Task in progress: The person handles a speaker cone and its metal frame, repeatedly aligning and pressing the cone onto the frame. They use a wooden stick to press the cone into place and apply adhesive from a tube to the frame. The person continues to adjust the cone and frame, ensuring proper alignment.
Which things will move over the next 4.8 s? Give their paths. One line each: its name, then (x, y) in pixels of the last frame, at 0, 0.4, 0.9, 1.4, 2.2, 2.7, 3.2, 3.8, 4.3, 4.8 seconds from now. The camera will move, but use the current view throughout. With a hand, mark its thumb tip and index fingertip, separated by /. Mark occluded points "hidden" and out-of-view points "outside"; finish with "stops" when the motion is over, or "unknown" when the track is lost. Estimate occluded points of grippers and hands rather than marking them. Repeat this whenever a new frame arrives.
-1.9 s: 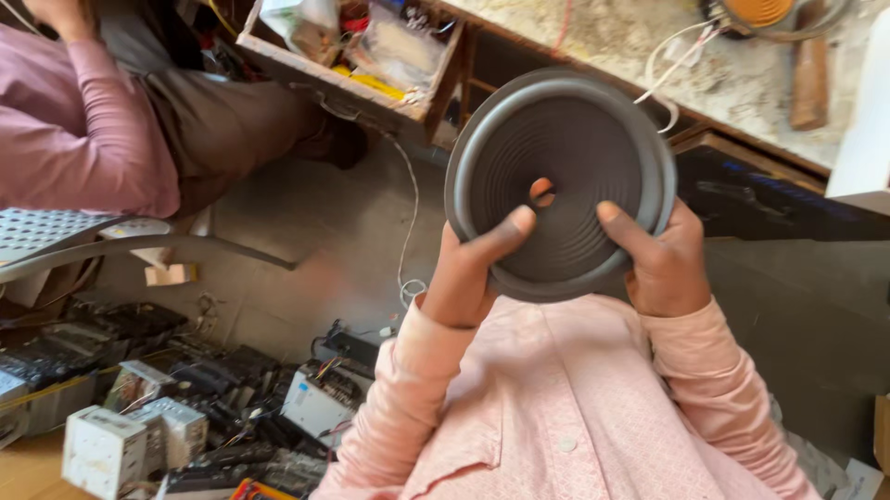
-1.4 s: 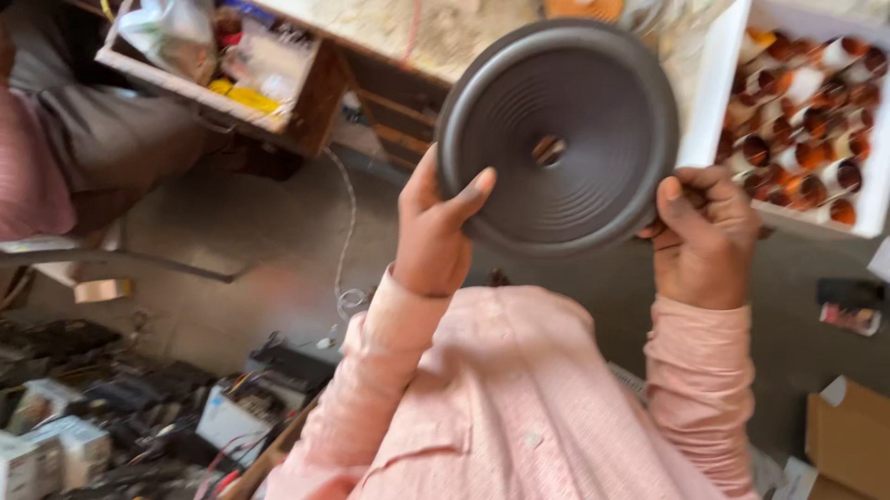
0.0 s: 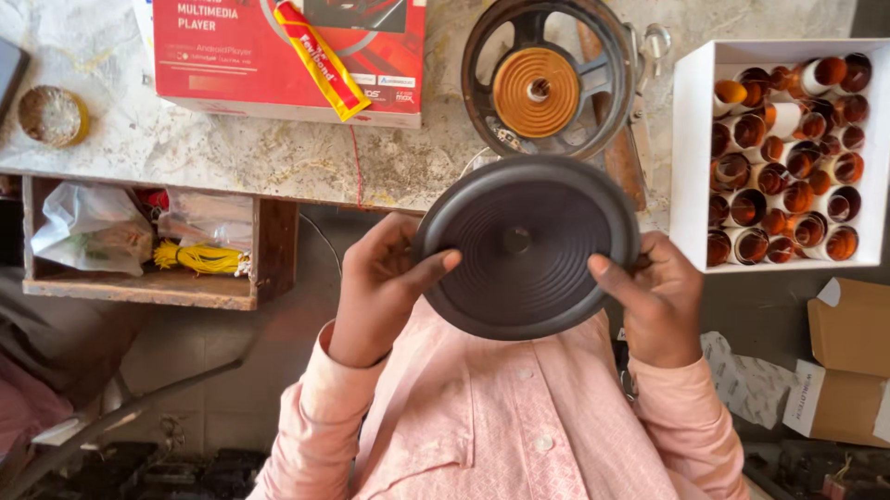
black speaker cone: (526, 247) (575, 104) (568, 78) (546, 79) (503, 101) (533, 101) (591, 74) (695, 25) (604, 32) (599, 53)
left hand: (454, 258)/(440, 245) (500, 113)/(478, 90) (506, 85)/(484, 62) (490, 82)/(469, 58) (432, 114)/(409, 104) (467, 105)/(438, 94) (383, 101)/(381, 109) (397, 100)/(396, 104) (400, 98)/(397, 103) (379, 114)/(381, 120)
right hand: (599, 261)/(610, 248) (645, 118)/(653, 102) (624, 88)/(633, 81) (595, 94)/(602, 88) (561, 99)/(576, 90) (589, 104)/(598, 94) (797, 80)/(834, 57) (730, 50)/(768, 26) (664, 32)/(691, 4) (638, 43)/(668, 9)

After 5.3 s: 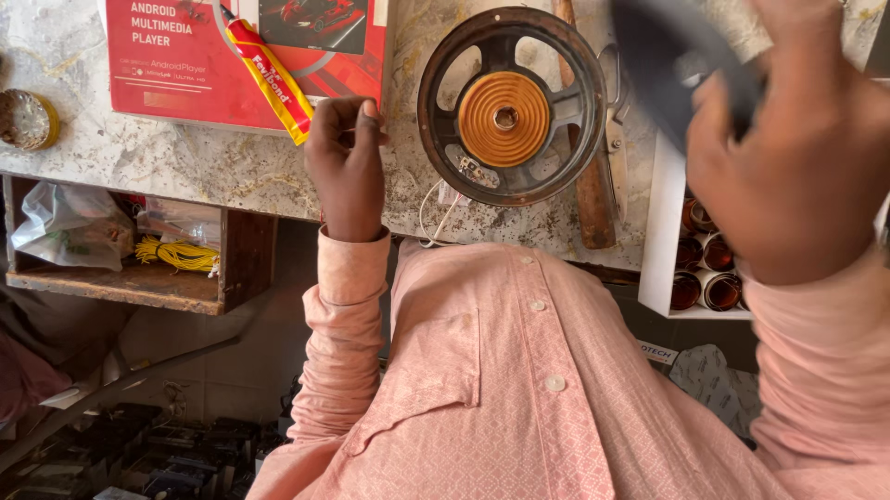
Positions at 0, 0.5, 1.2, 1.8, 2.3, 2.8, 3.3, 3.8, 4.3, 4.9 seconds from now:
black speaker cone: (679, 69) (727, 45) (708, 45) (671, 154) (612, 62) (548, 131) (519, 116) (488, 123) (496, 118) (500, 101)
left hand: (366, 105)/(368, 113) (380, 94)/(378, 103) (393, 115)/(392, 121) (425, 108)/(420, 111) (401, 100)/(424, 111) (480, 152)/(469, 128) (450, 145)/(436, 118) (410, 145)/(398, 131) (414, 134)/(395, 115) (493, 115)/(490, 106)
right hand: (709, 90)/(739, 9) (747, 87)/(768, 65) (807, 43)/(838, 33) (772, 155)/(819, 99) (711, 72)/(786, 5) (611, 136)/(630, 113) (580, 115)/(594, 92) (555, 121)/(568, 97) (559, 110)/(576, 85) (568, 93)/(581, 72)

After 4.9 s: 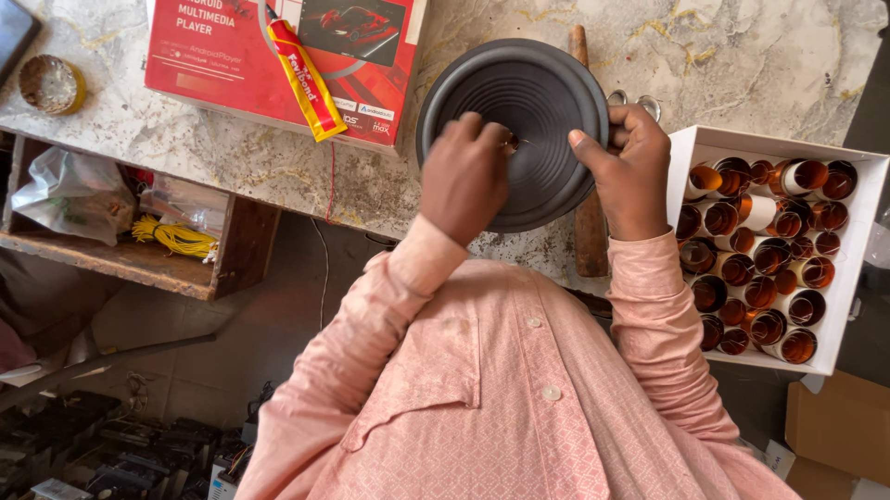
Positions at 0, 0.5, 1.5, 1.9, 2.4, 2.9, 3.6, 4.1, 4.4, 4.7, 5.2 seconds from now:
black speaker cone: (512, 135) (504, 137) (499, 145) (508, 147) (520, 150) (503, 155) (515, 154) (516, 156) (519, 156) (521, 154) (527, 149)
left hand: (504, 146)/(503, 137) (501, 156)/(495, 153) (486, 135)/(483, 140) (484, 129)/(481, 134) (454, 70)/(436, 79) (399, 33)/(449, 86) (449, 36)/(493, 69) (478, 35)/(527, 73) (483, 39)/(532, 76) (480, 46)/(530, 82) (470, 54)/(519, 88)
right hand: (574, 136)/(588, 119) (566, 139)/(579, 124) (558, 144)/(572, 129) (568, 149)/(583, 133) (582, 153)/(595, 138) (571, 156)/(584, 138) (583, 157)/(595, 141) (585, 161)/(599, 145) (587, 162)/(601, 148) (588, 161)/(603, 149) (593, 160)/(609, 150)

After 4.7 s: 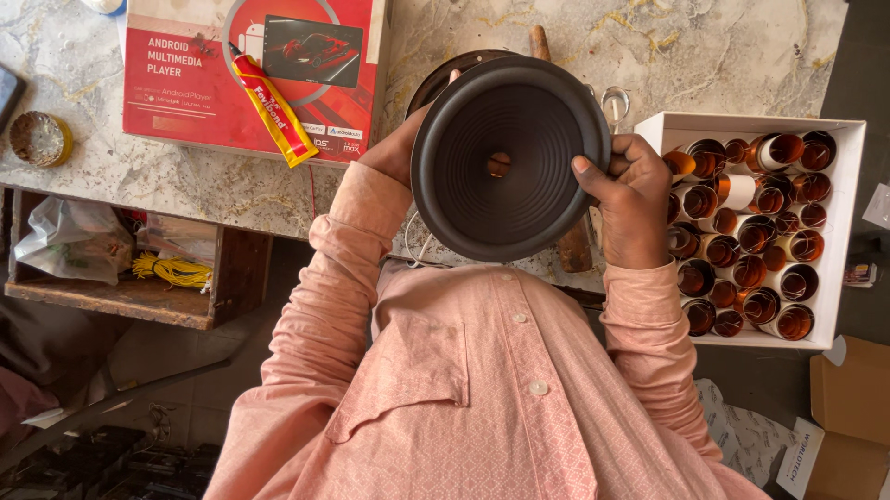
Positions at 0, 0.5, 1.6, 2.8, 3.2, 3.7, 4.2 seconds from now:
black speaker cone: (512, 158) (517, 153) (518, 150) (510, 146) (499, 141) (503, 139) (505, 135)
left hand: (463, 60)/(514, 89) (453, 68)/(504, 95) (455, 68)/(506, 91) (440, 102)/(447, 147) (430, 118)/(422, 134) (433, 129)/(414, 111) (433, 129)/(415, 103)
right hand: (578, 160)/(591, 147) (582, 159)/(597, 148) (583, 157)/(599, 145) (574, 152)/(587, 141) (563, 144)/(573, 131) (564, 140)/(573, 124) (565, 141)/(590, 104)

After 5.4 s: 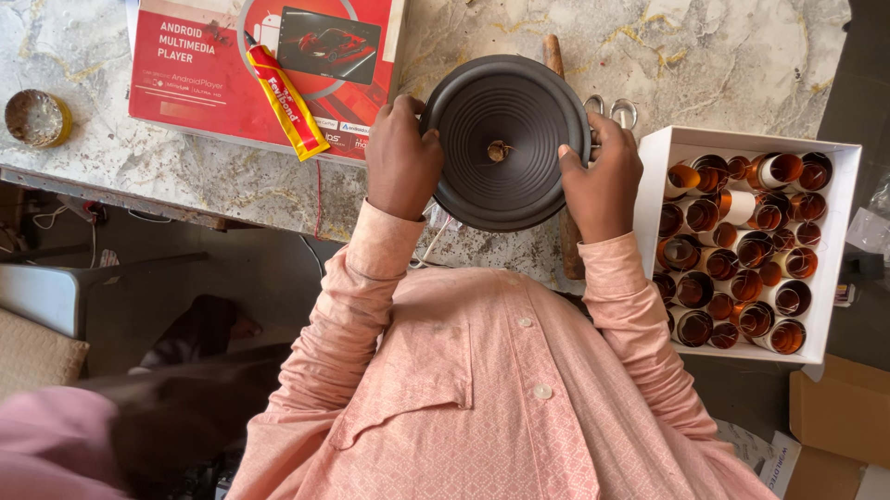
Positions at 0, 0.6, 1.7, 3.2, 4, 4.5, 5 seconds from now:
black speaker cone: (503, 143) (502, 147) (504, 146) outside outside outside (638, 16)
tapered wooden stick: (572, 236) (572, 236) (572, 236) (621, 119) (593, 64) (585, 48) (599, 42)
left hand: (428, 133)/(418, 107) (428, 137)/(417, 116) (438, 127)/(420, 107) outside outside outside outside
right hand: (564, 149)/(592, 114) (564, 154)/(590, 116) (566, 150)/(590, 115) (613, 257)/(670, 216) (604, 205)/(655, 153) (595, 208)/(660, 158) (601, 223)/(675, 179)

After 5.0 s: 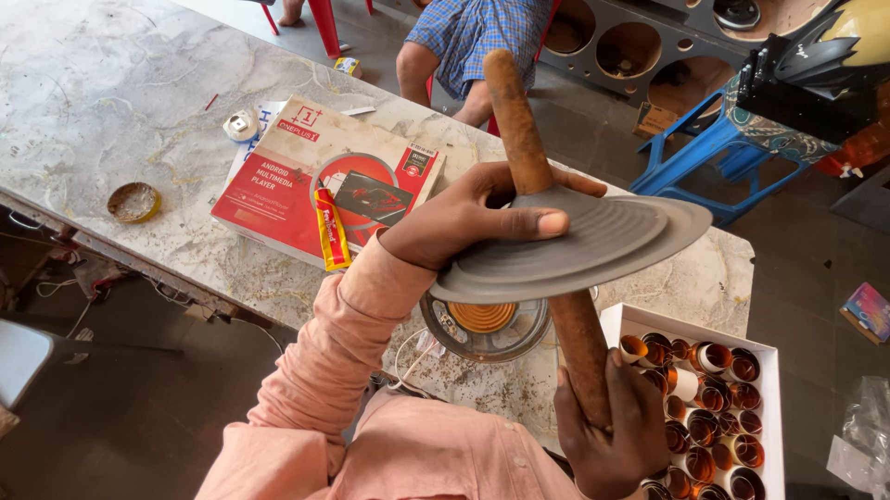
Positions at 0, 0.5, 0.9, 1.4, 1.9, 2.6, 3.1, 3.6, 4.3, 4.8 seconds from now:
black speaker cone: (570, 243) (573, 236) (574, 243) (571, 253) (590, 226) (542, 227) (536, 231) (529, 246) (518, 223) (397, 152)
tapered wooden stick: (555, 250) (559, 239) (560, 245) (558, 247) (574, 226) (535, 258) (527, 274) (526, 292) (523, 297) (583, 358)
left hand: (556, 233)/(589, 196) (554, 230)/(592, 193) (563, 237)/(587, 199) (564, 242)/(583, 212) (507, 251)/(527, 194) (462, 260)/(489, 211) (456, 278)/(474, 229) (458, 281)/(474, 238) (453, 269)/(461, 228) (369, 185)/(344, 180)
right hand: (561, 382)/(615, 353) (566, 378)/(613, 337) (567, 380)/(613, 340) (566, 384)/(601, 340) (563, 374)/(599, 333) (546, 373)/(557, 335) (528, 387)/(566, 349) (526, 399)/(568, 359) (533, 413)/(572, 378) (579, 465)/(612, 431)

